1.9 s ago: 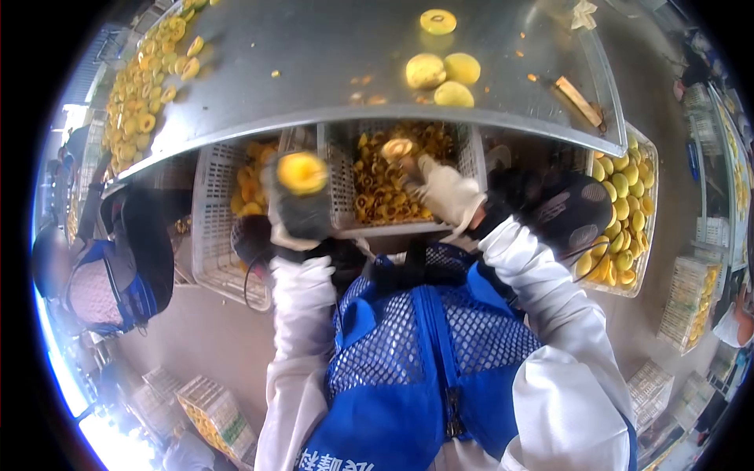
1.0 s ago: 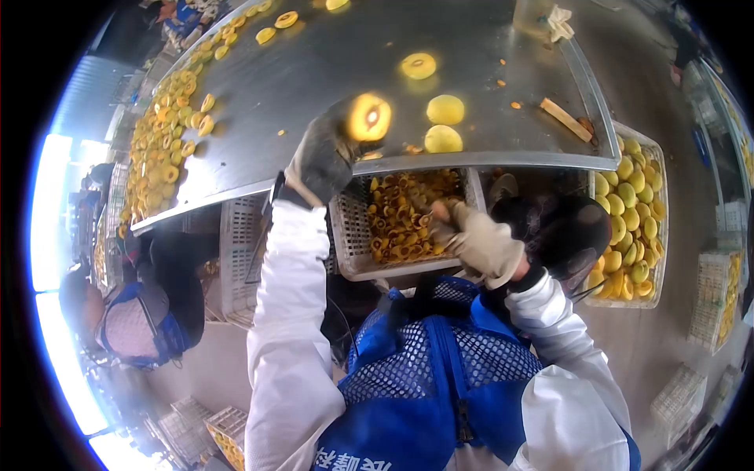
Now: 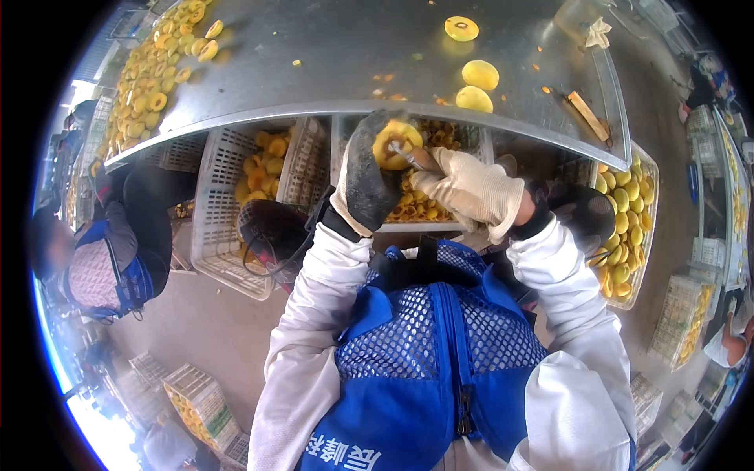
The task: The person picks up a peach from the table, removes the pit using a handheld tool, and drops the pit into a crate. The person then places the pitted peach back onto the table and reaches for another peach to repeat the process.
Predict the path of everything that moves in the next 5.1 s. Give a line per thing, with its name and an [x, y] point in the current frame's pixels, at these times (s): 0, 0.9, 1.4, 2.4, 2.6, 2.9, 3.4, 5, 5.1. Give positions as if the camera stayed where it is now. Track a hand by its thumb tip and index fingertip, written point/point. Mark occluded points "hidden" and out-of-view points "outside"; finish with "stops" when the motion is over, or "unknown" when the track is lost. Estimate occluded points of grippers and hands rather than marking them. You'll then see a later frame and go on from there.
pitting knife with wooden handle: [417, 158] [413, 169] [434, 179] [499, 150] [474, 144] [419, 159] [422, 185] hidden hidden
yellow peach half: [397, 145] [404, 148] [271, 153] hidden hidden hidden hidden hidden hidden
yellow peach half: [461, 28] [461, 28] [461, 28] [436, 80] [415, 124] [398, 145] [407, 169] hidden hidden
left hand: [407, 159]/[407, 123] [416, 167]/[414, 124] [261, 136]/[269, 127] [447, 71]/[452, 70] [439, 136]/[415, 94] [408, 160]/[383, 110] [409, 178]/[418, 136] [478, 67]/[473, 66] [465, 54]/[461, 54]
right hand: [414, 174]/[420, 165] [422, 175]/[410, 201] [443, 199]/[441, 220] [491, 166]/[489, 177] [467, 160]/[467, 170] [414, 174]/[436, 173] [421, 200]/[436, 186] [493, 193]/[487, 197] [493, 186]/[479, 192]

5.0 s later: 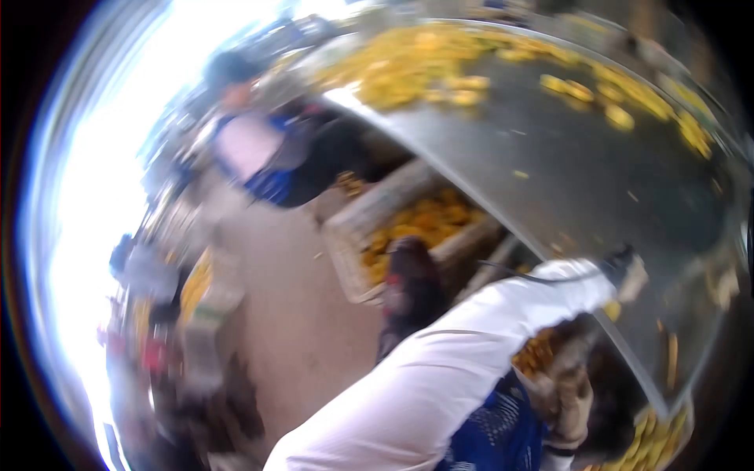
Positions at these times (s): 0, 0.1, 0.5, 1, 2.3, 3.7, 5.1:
pitting knife with wooden handle: hidden hidden hidden hidden hidden [514, 322] [579, 364]
yellow peach half: hidden hidden [508, 260] [511, 302] [526, 289] [512, 300] hidden
left hand: [629, 273]/[626, 270] [627, 260]/[625, 257] [502, 266]/[518, 243] [502, 298]/[510, 273] [512, 296]/[517, 272] [517, 311]/[524, 281] [600, 277]/[593, 254]
right hand: [571, 372]/[564, 372] [574, 368]/[562, 366] [536, 339]/[532, 334] [529, 301]/[532, 291] [537, 296]/[555, 277] [506, 336]/[524, 326] [571, 370]/[560, 377]

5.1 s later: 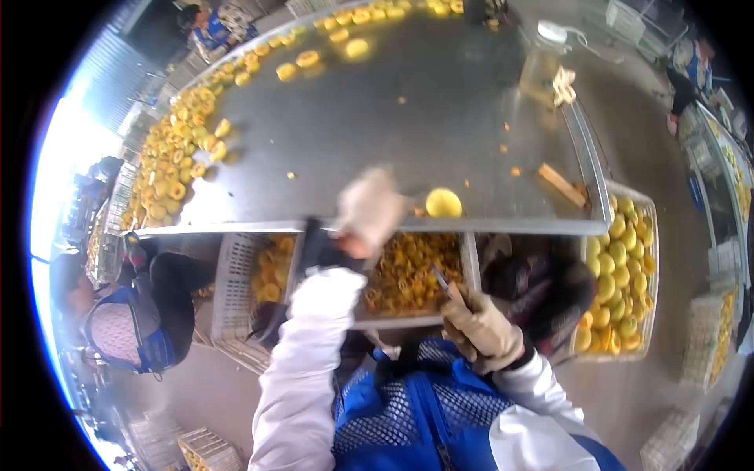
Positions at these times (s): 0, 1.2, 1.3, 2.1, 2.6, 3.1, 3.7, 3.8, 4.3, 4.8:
pitting knife with wooden handle: [449, 287] [357, 278] [354, 277] [372, 296] [378, 283] [383, 281] [433, 265] [443, 256] [470, 208] [496, 171]
yellow peach half: [443, 204] [332, 265] [335, 267] [361, 273] [354, 262] [352, 265] hidden hidden hidden hidden
left hand: [407, 198]/[386, 185] [351, 274]/[329, 249] [357, 277]/[334, 252] [372, 290]/[366, 255] [363, 271]/[345, 240] [355, 270]/[341, 241] [210, 274]/[211, 268] [217, 271]/[218, 267] [234, 165]/[237, 168] [282, 65]/[280, 72]
right hand: [444, 300]/[445, 311] [356, 297]/[375, 280] [354, 298]/[370, 278] [376, 307]/[380, 327] [376, 296]/[384, 304] [391, 301]/[389, 283] [431, 286]/[436, 272] [441, 278]/[445, 265] [458, 227]/[459, 225] [490, 183]/[490, 185]

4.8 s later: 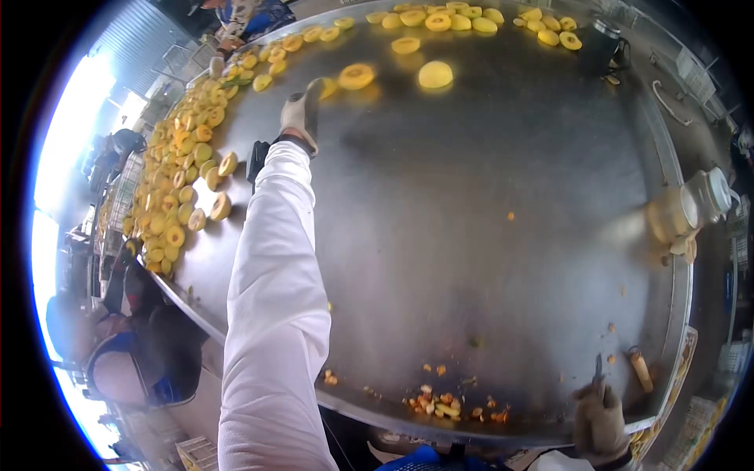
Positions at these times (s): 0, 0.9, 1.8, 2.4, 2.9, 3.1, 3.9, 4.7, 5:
pitting knife with wooden handle: [598, 377] [575, 393] outside outside outside outside outside outside outside
yellow peach half: [326, 87] hidden hidden outside outside outside outside outside outside
yellow peach half: [357, 77] [453, 104] [463, 254] [456, 411] stops
yellow peach half: [435, 75] [479, 87] [521, 391] [494, 359] stops
left hand: [316, 82]/[313, 89] [488, 88]/[474, 71] [517, 404]/[512, 350] outside outside outside outside outside outside
right hand: [587, 394]/[585, 391] [570, 408]/[576, 400] outside outside outside outside outside outside outside

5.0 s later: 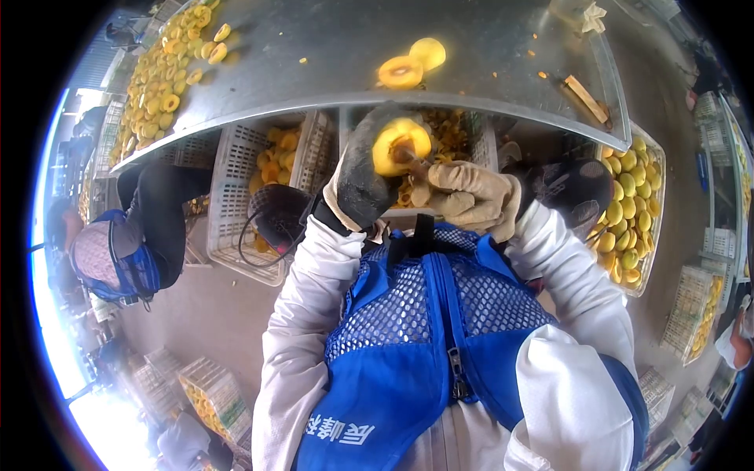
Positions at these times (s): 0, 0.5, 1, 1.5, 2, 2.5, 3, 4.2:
pitting knife with wooden handle: [418, 168] [431, 146] [451, 147] [466, 129] [433, 137] [426, 149] [425, 149] [426, 166]
yellow peach half: [401, 146] [289, 138] hidden hidden hidden hidden hidden hidden
yellow peach half: [401, 72] [401, 72] [407, 70] [397, 67] [404, 129] [401, 135] [387, 131] [400, 146]
left hand: [420, 170]/[418, 116] [279, 125]/[281, 113] [407, 70]/[384, 70] [398, 90]/[389, 60] [419, 142]/[403, 92] [413, 144]/[409, 102] [381, 118]/[395, 103] [403, 131]/[413, 123]
right hand: [433, 171]/[419, 191] [434, 156]/[431, 176] [450, 156]/[453, 174] [461, 139]/[463, 154] [430, 155]/[441, 146] [423, 163]/[432, 148] [419, 178]/[411, 161] [425, 182]/[426, 172]

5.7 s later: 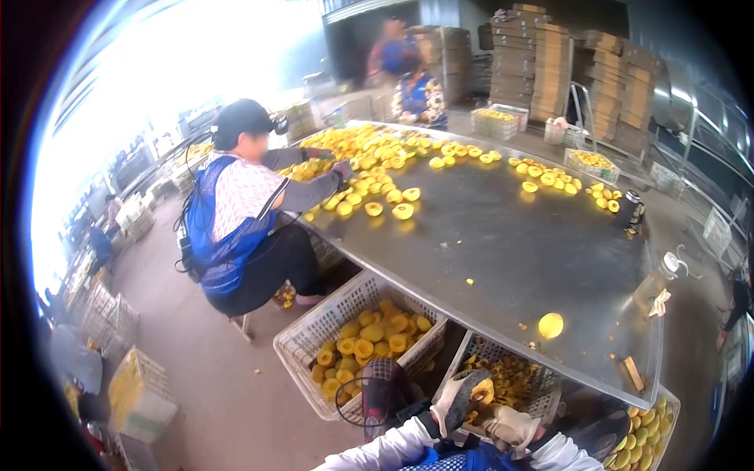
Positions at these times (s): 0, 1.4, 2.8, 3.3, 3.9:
pitting knife with wooden handle: [485, 411] hidden [515, 424] stops
yellow peach half: [482, 391] hidden [511, 409] [505, 408] [512, 410]
left hand: [482, 396]/[486, 374] [504, 398]/[508, 396] [513, 427]/[518, 395] [506, 421]/[515, 402] [506, 422]/[522, 403]
right hand: [480, 422]/[474, 421] [500, 420]/[497, 424] [509, 432]/[498, 440] [505, 428]/[501, 435] [510, 431]/[508, 442]

